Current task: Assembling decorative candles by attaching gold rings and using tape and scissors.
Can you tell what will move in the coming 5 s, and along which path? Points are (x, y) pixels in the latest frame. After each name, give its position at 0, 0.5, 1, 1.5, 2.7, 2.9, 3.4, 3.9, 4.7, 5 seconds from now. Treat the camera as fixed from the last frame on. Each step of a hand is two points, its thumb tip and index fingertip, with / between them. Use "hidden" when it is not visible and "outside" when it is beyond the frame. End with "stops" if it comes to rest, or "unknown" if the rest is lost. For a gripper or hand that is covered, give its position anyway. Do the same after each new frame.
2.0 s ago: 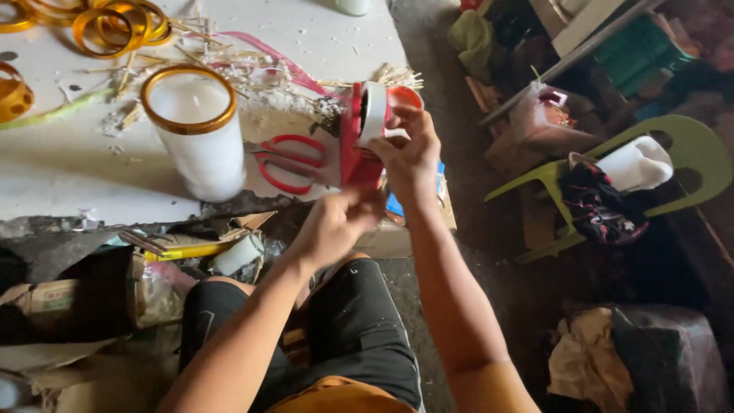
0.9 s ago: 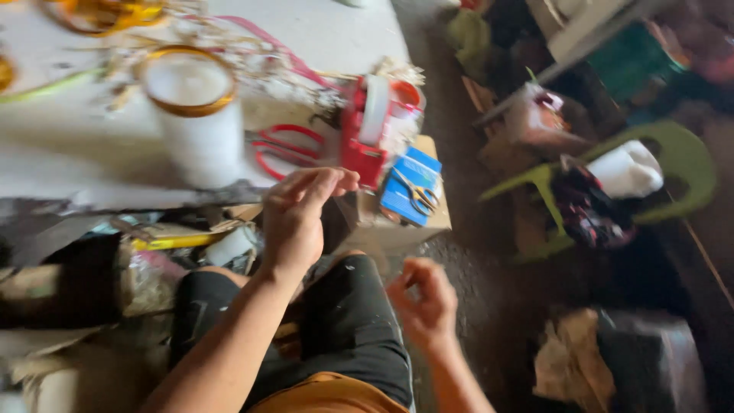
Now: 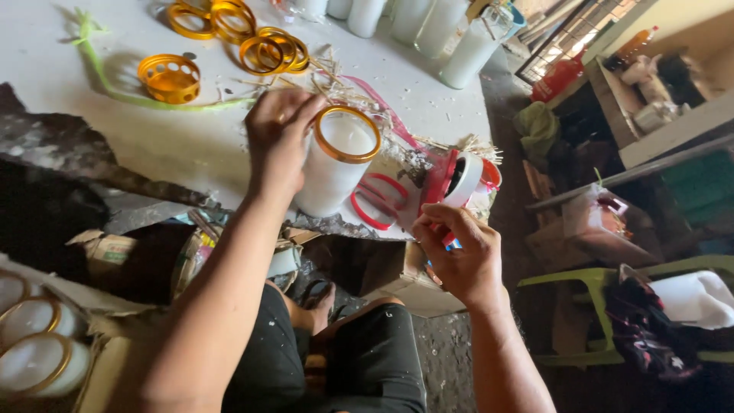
white glass candle with gold rim: (336, 161) (343, 152) (339, 169) (323, 157) (330, 168) (331, 168) (336, 154) (258, 258) outside outside
strip of clear tape: (373, 172) (347, 244) (386, 140) (359, 184) hidden hidden hidden hidden hidden hidden
left hand: (320, 97)/(303, 94) (374, 173)/(322, 121) (350, 204)/(352, 134) (352, 181)/(309, 104) (360, 199)/(317, 119) (357, 200)/(316, 120) (358, 206)/(298, 138) (275, 294)/(201, 259) (39, 404)/outside (46, 399)/outside
right hand: (422, 225)/(423, 215) (354, 277)/(355, 269) (386, 149)/(388, 154) (372, 202)/(372, 199) (358, 167)/(356, 126) (351, 168)/(353, 126) (338, 311)/(335, 286) (310, 366)/(308, 351) (303, 365)/(305, 345) (301, 366)/(304, 349)

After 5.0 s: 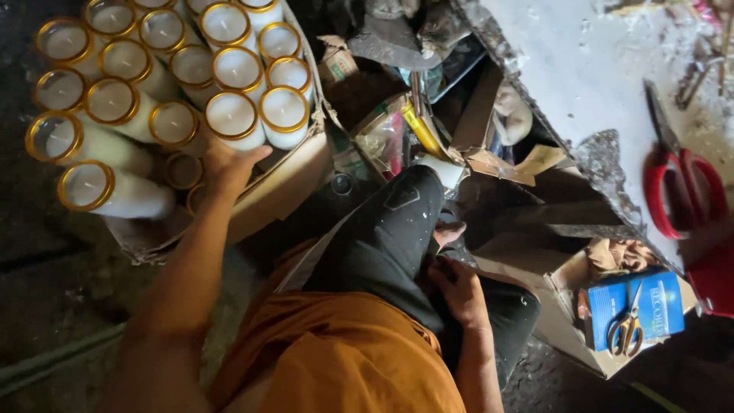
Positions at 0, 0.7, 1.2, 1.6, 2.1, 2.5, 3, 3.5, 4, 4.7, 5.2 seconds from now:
plain white glass candle: hidden hidden hidden hidden hidden hidden (715, 97) outside outside outside (729, 100)
red-handled scissors: (678, 174) (678, 174) (678, 174) (678, 174) (678, 174) (678, 174) (678, 174) outside outside outside (722, 203)
right hand: (427, 270)/(434, 259) (472, 273)/(480, 259) outside outside outside outside (684, 208)/(707, 192) outside outside outside (721, 187)/outside

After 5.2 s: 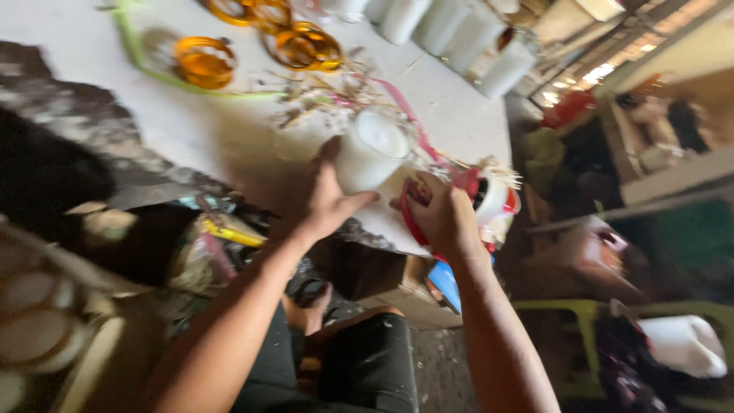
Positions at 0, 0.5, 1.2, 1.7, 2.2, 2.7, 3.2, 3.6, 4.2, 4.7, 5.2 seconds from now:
plain white glass candle: (369, 153) (366, 156) (366, 156) (366, 156) (366, 156) (368, 157) (280, 214) (277, 204) (286, 200) (297, 201) (292, 206)
red-handled scissors: (413, 204) (392, 190) (394, 182) stops
gold ring: hidden hidden hidden (282, 21) (333, 273) (372, 285) (317, 223) (288, 209) (328, 185) (308, 207) (387, 160)
left hand: (379, 192)/(341, 135) (336, 134)/(328, 121) (273, 61)/(282, 63) (284, 45)/(292, 41) (308, 265)/(316, 254) (381, 175)/(407, 98) (298, 263)/(234, 206) (291, 247)/(231, 206) (299, 245)/(238, 203) (306, 257)/(245, 204) (305, 255)/(246, 205)
right hand: (403, 198)/(413, 176) (391, 188)/(405, 172) (391, 189)/(401, 175) (393, 191)/(401, 175) (350, 289)/(350, 264) (385, 293)/(395, 259) (320, 255)/(363, 194) (327, 227)/(350, 180) (301, 261)/(322, 191) (337, 230)/(361, 187) (353, 192)/(392, 153)

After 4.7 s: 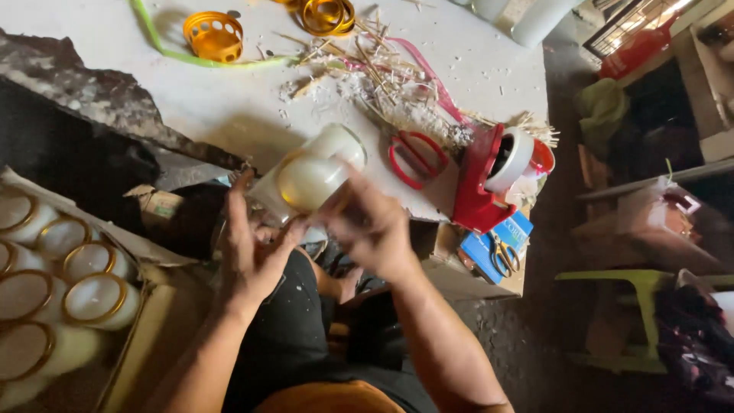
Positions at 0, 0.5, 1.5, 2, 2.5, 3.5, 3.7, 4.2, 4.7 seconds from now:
plain white glass candle: (307, 176) (303, 181) (308, 180) (318, 184) (308, 180) (312, 184) (316, 192) (318, 189) (328, 191)
gold ring: (310, 180) (392, 126) (318, 164) (350, 149) (398, 137) (317, 180) (396, 126) (336, 151) (368, 135)
left hand: (314, 231)/(253, 180) (314, 229)/(254, 181) (306, 231)/(262, 177) (308, 231)/(268, 177) (309, 225)/(253, 172) (313, 233)/(257, 176) (311, 235)/(265, 184) (311, 230)/(272, 185) (335, 248)/(289, 189)
right hand: (343, 202)/(362, 155) (359, 162)/(396, 117) (365, 166)/(379, 122) (355, 180)/(397, 122) (367, 164)/(412, 127) (334, 203)/(369, 145) (365, 172)/(400, 124) (342, 184)/(370, 126) (365, 165)/(405, 113)

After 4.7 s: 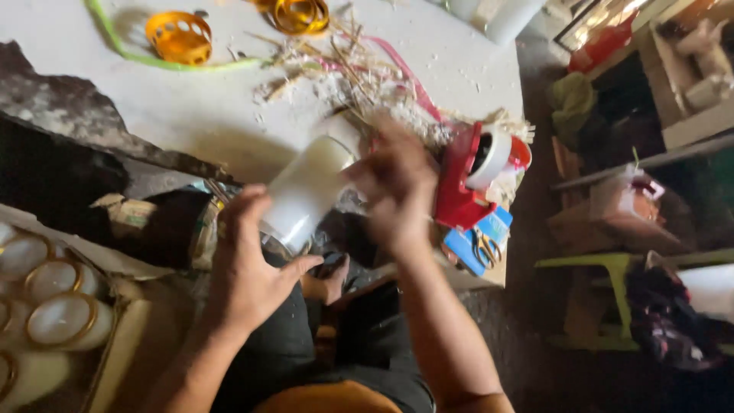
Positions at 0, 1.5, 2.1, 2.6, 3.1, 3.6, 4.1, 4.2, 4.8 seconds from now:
plain white glass candle: (306, 195) (274, 218) (293, 192) (297, 195) (298, 199) (291, 215) (302, 235) (295, 237) (296, 236)
gold ring: (345, 135) (288, 199) (285, 210) (323, 164) (384, 130) (309, 188) (348, 176) (302, 211) (304, 196)
left hand: (317, 253)/(265, 196) (299, 251)/(230, 207) (303, 235)/(235, 187) (298, 238)/(227, 187) (301, 243)/(250, 195) (302, 259)/(246, 211) (282, 252)/(283, 232) (280, 253)/(282, 232) (273, 248)/(293, 219)
right hand: (344, 166)/(382, 112) (311, 225)/(335, 162) (313, 224)/(327, 177) (325, 199)/(348, 162) (348, 177)/(382, 135) (340, 207)/(341, 187) (341, 219)/(363, 187) (334, 216)/(343, 187) (337, 218)/(358, 162)

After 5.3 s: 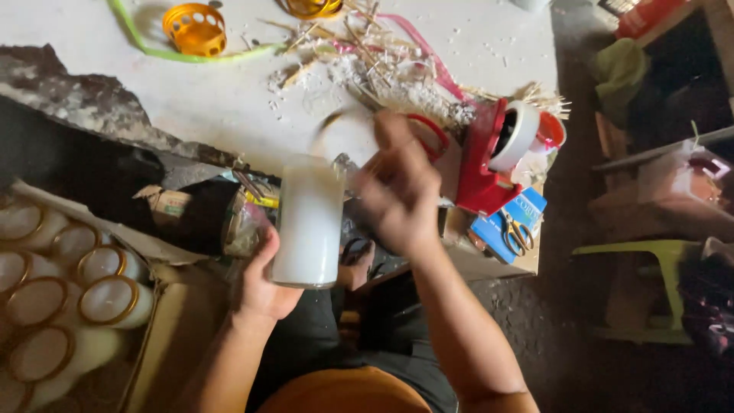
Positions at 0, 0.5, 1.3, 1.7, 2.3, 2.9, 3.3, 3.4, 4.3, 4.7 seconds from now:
plain white glass candle: (309, 221) (310, 216) (293, 209) (293, 212) (291, 184) (331, 155) (332, 158) (332, 157) (335, 165) (360, 113)
gold ring: (350, 140) (392, 113) (307, 202) (309, 164) (326, 205) (450, 103) (385, 160) (397, 154) (400, 209) (462, 185)
left hand: (281, 226)/(291, 202) (287, 223)/(305, 206) (249, 204)/(292, 190) (243, 209)/(299, 198) (249, 177)/(310, 169) (289, 131)/(331, 123) (298, 132)/(335, 126) (295, 133)/(331, 127) (301, 142)/(331, 138) (386, 169)/(342, 99)
right hand: (347, 183)/(375, 122) (384, 144)/(410, 104) (321, 228)/(342, 157) (338, 160)/(366, 105) (352, 203)/(406, 136) (425, 149)/(486, 106) (393, 191)/(437, 142) (399, 178)/(451, 131) (390, 206)/(421, 155) (476, 187)/(494, 155)

